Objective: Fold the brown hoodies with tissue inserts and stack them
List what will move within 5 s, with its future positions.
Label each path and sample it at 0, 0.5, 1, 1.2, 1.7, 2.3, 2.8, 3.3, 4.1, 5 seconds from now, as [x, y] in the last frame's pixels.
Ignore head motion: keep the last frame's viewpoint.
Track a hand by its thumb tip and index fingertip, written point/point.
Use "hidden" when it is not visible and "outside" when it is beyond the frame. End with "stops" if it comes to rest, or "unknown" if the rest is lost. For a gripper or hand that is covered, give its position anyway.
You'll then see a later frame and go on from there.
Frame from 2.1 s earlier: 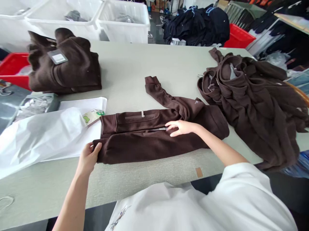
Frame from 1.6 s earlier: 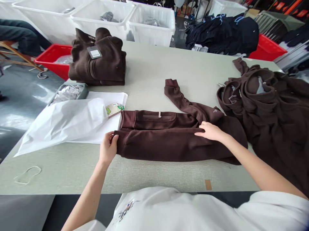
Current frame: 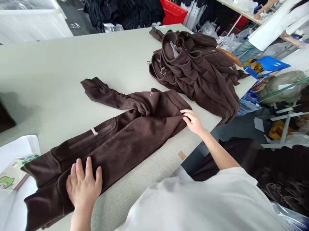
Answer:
brown zip hoodie: [118, 142] [115, 145] [126, 141] [133, 138] [141, 128] [125, 131] stops
white tissue sheet: [6, 209] [6, 209] [6, 209] [6, 209] outside outside outside outside hidden outside
phone in green cartoon case: [12, 176] [12, 176] [12, 176] [12, 176] [12, 176] outside [9, 176] outside outside outside
left hand: [101, 168]/[88, 156] [94, 171]/[80, 160] [105, 174]/[96, 162] [86, 185]/[76, 174] [92, 189]/[79, 179] outside outside outside unknown
right hand: [185, 116]/[181, 117] [181, 117]/[178, 117] [144, 143]/[137, 135] [153, 140]/[146, 133] [164, 130]/[158, 123] [18, 179]/outside [16, 185]/[0, 167] outside outside [22, 169]/[19, 166]

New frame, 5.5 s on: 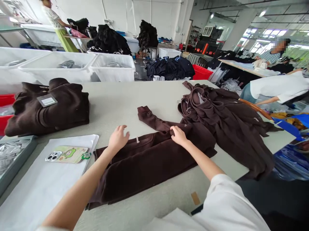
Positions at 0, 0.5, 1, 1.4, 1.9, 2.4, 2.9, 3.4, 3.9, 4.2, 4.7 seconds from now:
brown zip hoodie: [152, 160] [157, 158] [162, 158] [163, 163] [165, 161] [162, 162] [157, 164] [157, 165] [156, 166] [161, 163] [159, 164]
left hand: [128, 133]/[126, 129] [158, 127]/[156, 123] [120, 158]/[115, 148] [100, 165]/[102, 153] [99, 156]/[88, 156] [98, 156]/[90, 158] [94, 149]/[87, 153] [156, 162]/[155, 155] [170, 189]/[175, 179] [149, 178]/[152, 176] [122, 171]/[121, 170]
right hand: [174, 136]/[170, 131] [180, 135]/[172, 128] [192, 134]/[190, 137] [185, 144]/[183, 143] [188, 140]/[188, 140] [173, 156]/[166, 151] [176, 156]/[169, 155] [169, 146]/[169, 149] [170, 155]/[167, 154] [164, 169]/[161, 165] [164, 165]/[164, 165]

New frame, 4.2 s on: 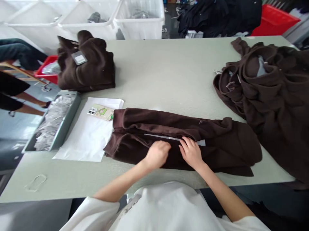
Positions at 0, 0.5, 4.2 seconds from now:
brown zip hoodie: [179, 140] [176, 141] [161, 144]
left hand: [164, 150]/[168, 149] [142, 137]/[141, 136] unknown
right hand: [181, 146]/[178, 142] [182, 143]/[182, 143] [174, 116]/[179, 113]

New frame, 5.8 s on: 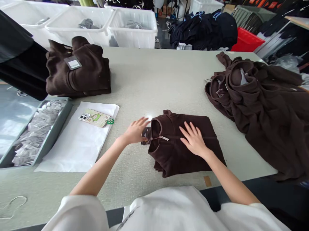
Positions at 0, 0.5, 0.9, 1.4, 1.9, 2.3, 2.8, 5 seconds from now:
brown zip hoodie: [183, 144] [191, 148] [195, 156] [221, 169] [224, 156] [203, 145] [185, 133] outside
left hand: [146, 139]/[149, 123] [141, 154]/[140, 143] [140, 152]/[139, 141] [142, 141]/[143, 132] [175, 158]/[179, 144] [147, 119]/[138, 114] [145, 107]/[143, 107] [57, 82]/[66, 81]
right hand: [183, 137]/[181, 127] [179, 138]/[179, 127] [180, 138]/[179, 128] [182, 138]/[180, 129] [208, 137]/[205, 130] [201, 134]/[200, 131] [187, 110]/[187, 110] [122, 78]/[120, 80]

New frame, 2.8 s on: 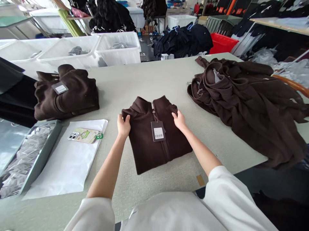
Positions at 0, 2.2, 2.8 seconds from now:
brown zip hoodie: [155, 135] outside [43, 87]
left hand: [131, 116]/[129, 117] [40, 108]/[50, 105] [30, 92]/[22, 88]
right hand: [172, 113]/[172, 113] [101, 95]/[101, 97] [79, 82]/[82, 77]

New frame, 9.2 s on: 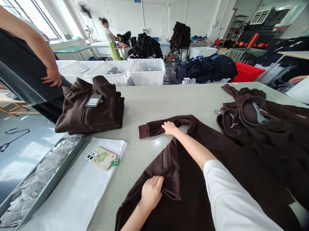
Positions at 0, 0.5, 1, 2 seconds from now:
brown zip hoodie: [198, 183] [212, 189] [178, 186] [197, 197]
left hand: [154, 188]/[162, 181] [154, 190]/[159, 189] [141, 139]/[130, 132] outside/[157, 209]
right hand: [167, 130]/[163, 128] [307, 178]/outside [190, 122]/[190, 116] [231, 198]/[230, 181]

